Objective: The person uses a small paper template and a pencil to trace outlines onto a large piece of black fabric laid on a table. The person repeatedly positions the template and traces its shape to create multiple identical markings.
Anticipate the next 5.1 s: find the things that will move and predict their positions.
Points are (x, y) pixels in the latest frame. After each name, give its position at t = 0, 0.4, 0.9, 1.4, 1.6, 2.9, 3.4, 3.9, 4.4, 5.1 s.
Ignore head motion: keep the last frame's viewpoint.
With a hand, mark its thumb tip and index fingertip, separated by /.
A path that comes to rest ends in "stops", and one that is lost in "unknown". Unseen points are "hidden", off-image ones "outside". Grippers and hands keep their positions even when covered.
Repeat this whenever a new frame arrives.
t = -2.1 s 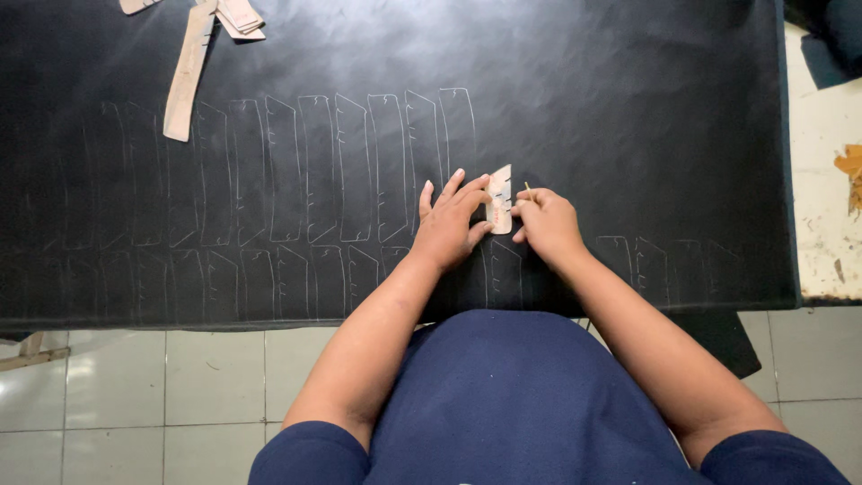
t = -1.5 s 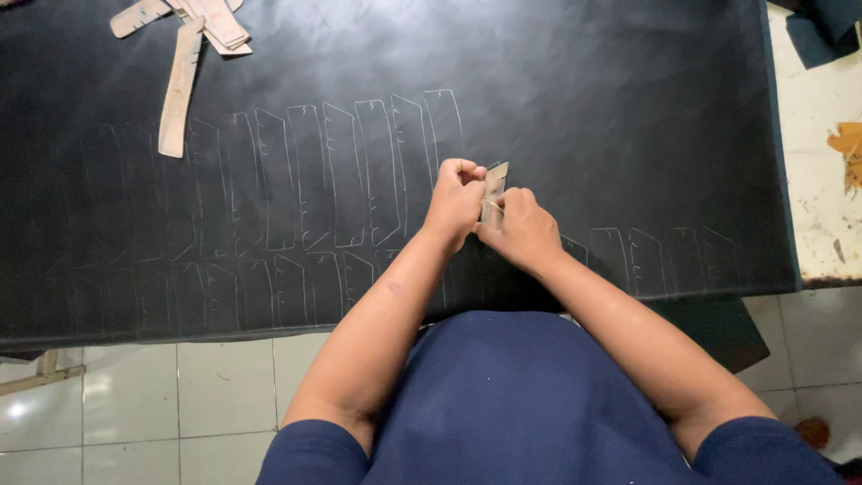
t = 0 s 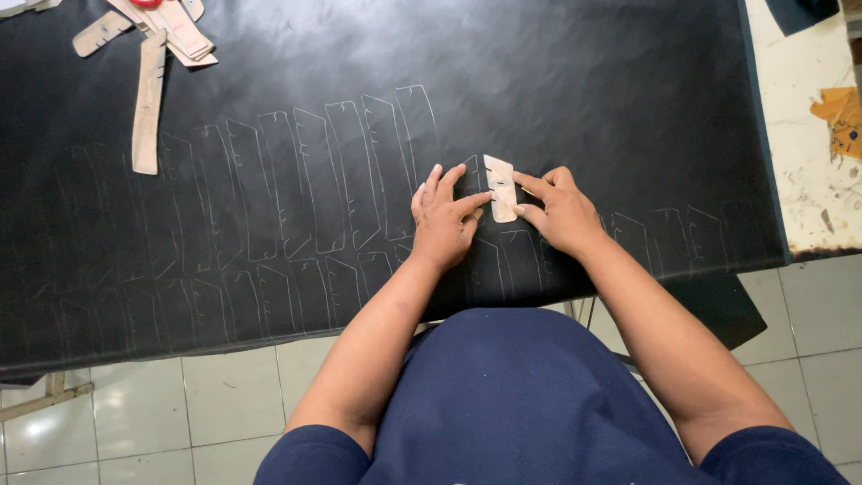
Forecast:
thin gold pencil: hidden hidden hidden hidden hidden (497, 194) (498, 191) (498, 173) (494, 157) (516, 156)
left hand: (475, 216)/(489, 197) (489, 218)/(489, 199) (492, 219)/(487, 190) (492, 221)/(489, 191) (492, 221)/(489, 193) (514, 241)/(507, 213) (518, 236)/(507, 206) (516, 238)/(510, 224) (504, 230)/(513, 220) (498, 214)/(505, 214)
right hand: (520, 211)/(515, 176) (520, 213)/(515, 176) (519, 213)/(516, 176) (518, 215)/(515, 177) (519, 215)/(516, 179) (491, 202)/(495, 202) (495, 190)/(497, 191) (493, 176)/(496, 174) (493, 157)/(493, 157) (514, 154)/(513, 152)

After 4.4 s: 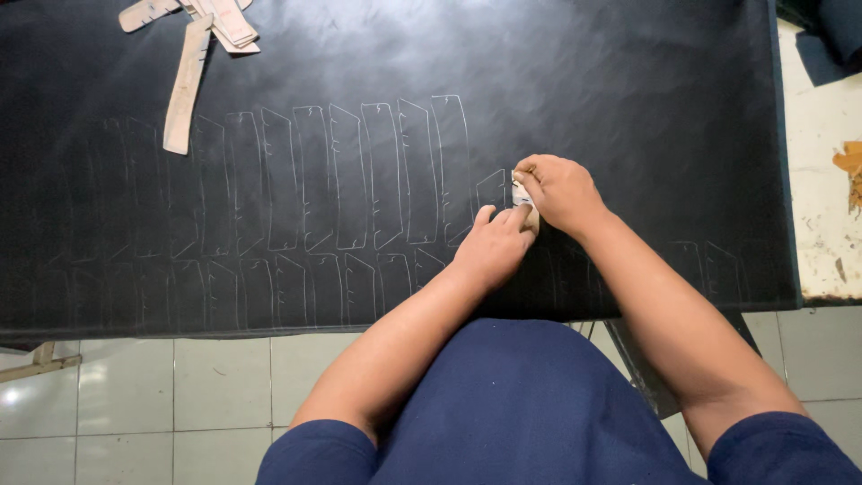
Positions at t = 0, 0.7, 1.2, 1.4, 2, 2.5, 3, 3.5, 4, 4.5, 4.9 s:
small notched paper template: (523, 199) (526, 205) (526, 205) (526, 206) (526, 206) (524, 210) (520, 212) (569, 190) (558, 204) stops
thin gold pencil: (520, 172) (542, 174) (547, 217) (549, 234) (534, 220) (541, 202) (534, 190) (559, 201) (585, 213) stops
left hand: (522, 245)/(530, 236) (517, 229)/(523, 229) (508, 228)/(515, 218) (508, 224)/(516, 218) (511, 228)/(514, 220) (508, 236)/(511, 220) (505, 235)/(505, 194) (510, 233)/(499, 188) (537, 232)/(536, 205) stops
right hand: (519, 173)/(518, 172) (540, 172)/(539, 170) (547, 222)/(548, 216) (546, 237)/(546, 232) (532, 222)/(536, 219) (539, 204)/(537, 200) (515, 217)/(536, 191) (557, 200)/(575, 184) (578, 232)/(575, 202) (571, 233)/(569, 206) (571, 233)/(568, 203)

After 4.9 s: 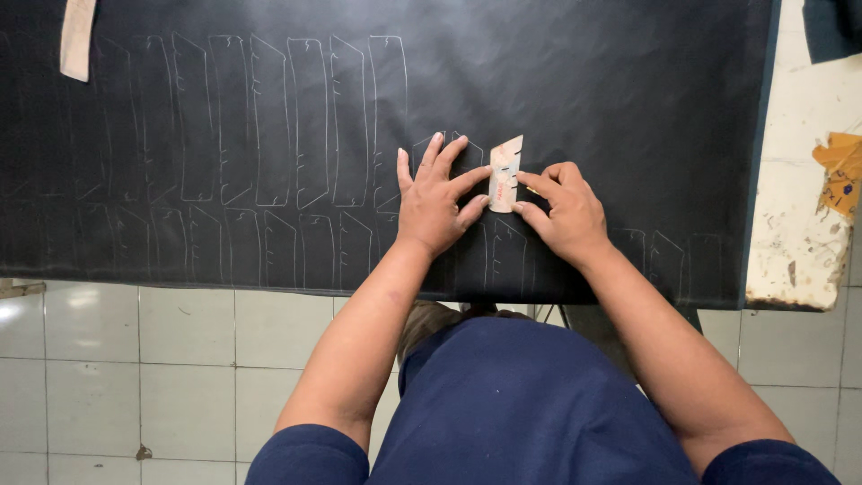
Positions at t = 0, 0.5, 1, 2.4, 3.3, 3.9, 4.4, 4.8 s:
thin gold pencil: (529, 187) (530, 194) hidden (526, 134) (537, 158) (531, 185) (536, 201) (514, 219)
left hand: (486, 199)/(488, 169) (487, 205)/(488, 170) (486, 207)/(493, 189) (503, 210)/(506, 203) (490, 208)/(500, 195) (491, 202)/(493, 187) (492, 202)/(490, 199) (486, 195)/(489, 197)
right hand: (519, 208)/(521, 175) (517, 210)/(520, 180) (519, 211)/(520, 181) (524, 135)/(524, 132) (534, 161)/(534, 157) (530, 188)/(528, 185) (530, 205)/(528, 200) (508, 222)/(508, 216)

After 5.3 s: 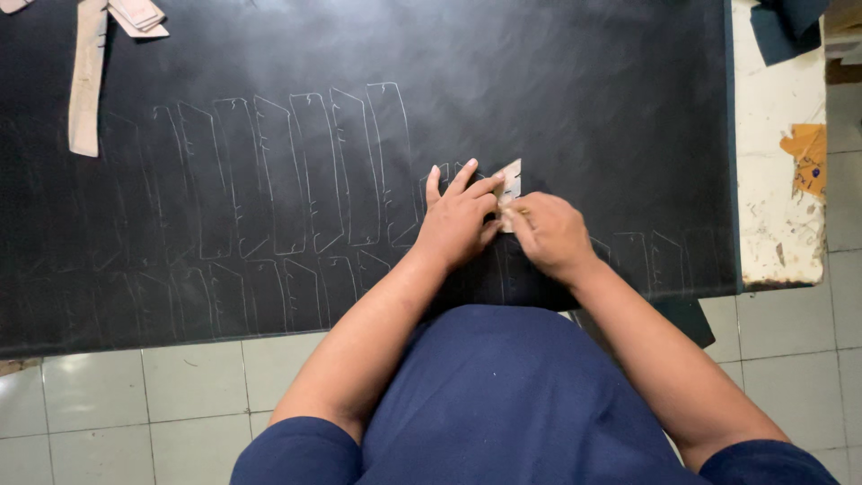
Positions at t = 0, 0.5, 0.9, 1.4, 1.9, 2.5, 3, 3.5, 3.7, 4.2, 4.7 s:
small notched paper template: (509, 194) (508, 196) (505, 195) (523, 195) (536, 192) (536, 194) (534, 193) (536, 192) (537, 192) (530, 185) (531, 186)
thin gold pencil: (516, 209) (527, 194) (525, 205) (542, 198) (568, 196) (567, 207) (565, 207) (565, 206) (560, 205) (548, 200) (534, 196)
left hand: (496, 225)/(493, 211) (496, 224)/(491, 212) (497, 211)/(491, 199) (516, 194)/(510, 187) (518, 219)/(521, 185) (523, 223)/(523, 189) (523, 223)/(522, 189) (520, 225)/(529, 212) (538, 241)/(538, 215) (536, 248)/(532, 210) (539, 246)/(531, 211)
right hand: (510, 212)/(510, 208) (519, 193)/(518, 190) (522, 207)/(514, 190) (531, 206)/(529, 207) (557, 204)/(555, 182) (549, 214)/(549, 185) (548, 213)/(547, 185) (550, 214)/(549, 185) (561, 185)/(557, 178) (534, 196)/(533, 193) (531, 195)/(533, 196)

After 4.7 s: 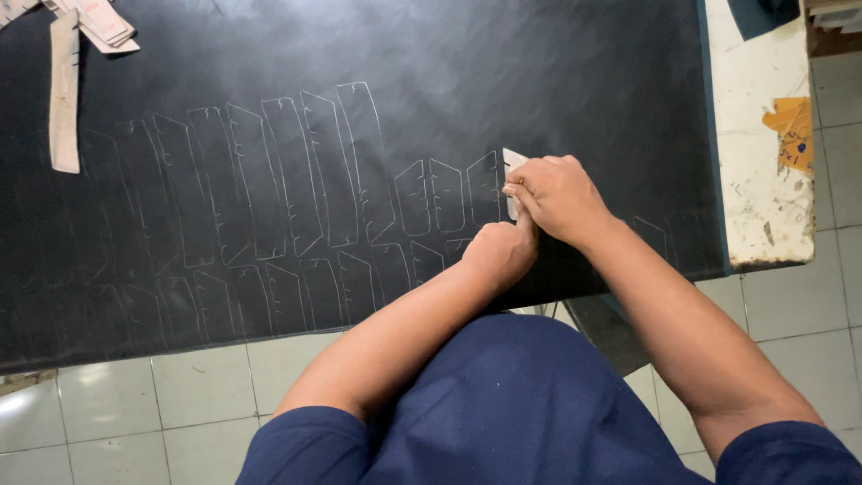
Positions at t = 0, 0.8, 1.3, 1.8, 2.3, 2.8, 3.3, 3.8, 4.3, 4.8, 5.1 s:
small notched paper template: (515, 178) (517, 180) (518, 181) (522, 185) (520, 185) (520, 186) (520, 183) (518, 188) (513, 186) (524, 194) (557, 178)
thin gold pencil: (512, 187) (519, 164) (513, 146) (538, 152) (544, 196) (538, 220) (521, 210) (536, 180) (538, 181) (544, 180) (578, 174)
left hand: (525, 238)/(516, 203) (529, 231)/(524, 209) (518, 222)/(522, 219) (507, 207)/(516, 206) (504, 202)/(510, 204) (507, 207)/(507, 212) (504, 212)/(504, 211) (501, 222)/(501, 210) (498, 220)/(499, 187) (504, 220)/(506, 184) (505, 222)/(509, 186)
right hand: (508, 187)/(512, 187) (509, 167)/(512, 166) (508, 150)/(510, 150) (535, 151)/(535, 151) (542, 199)/(543, 195) (531, 225)/(535, 221) (516, 217)/(520, 214) (534, 181)/(533, 183) (528, 191)/(532, 159) (525, 185)/(537, 168) (566, 177)/(569, 159)

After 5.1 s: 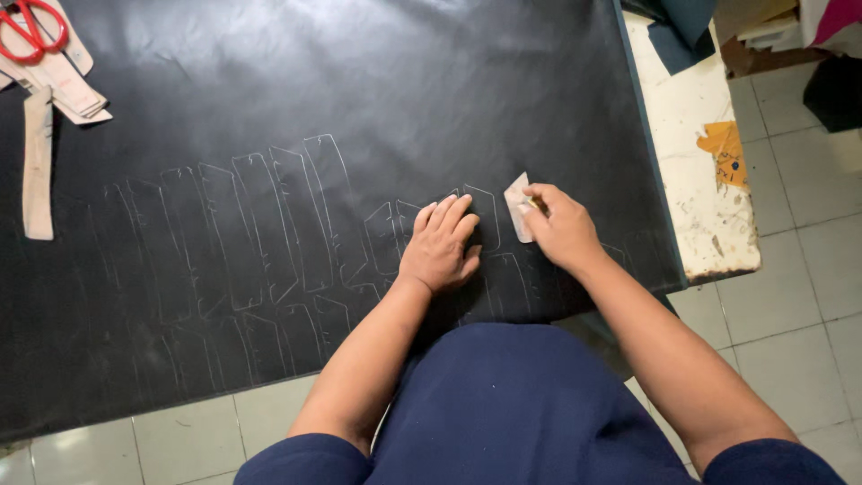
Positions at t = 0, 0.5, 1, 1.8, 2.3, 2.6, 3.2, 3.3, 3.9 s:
thin gold pencil: (539, 203) hidden hidden hidden hidden hidden (511, 210) (505, 209) (516, 173)
left hand: (475, 253)/(476, 219) (507, 241)/(502, 211) (485, 228)/(495, 212) (501, 236)/(498, 213) (504, 235)/(499, 213) (501, 240)/(507, 224) (525, 250)/(506, 218) (525, 250)/(504, 218) (520, 239)/(519, 227)
right hand: (527, 206)/(529, 189) (534, 235)/(529, 200) (528, 234)/(523, 201) (529, 236)/(526, 203) (529, 236)/(525, 203) (531, 236)/(527, 203) (508, 210)/(508, 211) (501, 217)/(505, 218) (509, 179)/(510, 177)

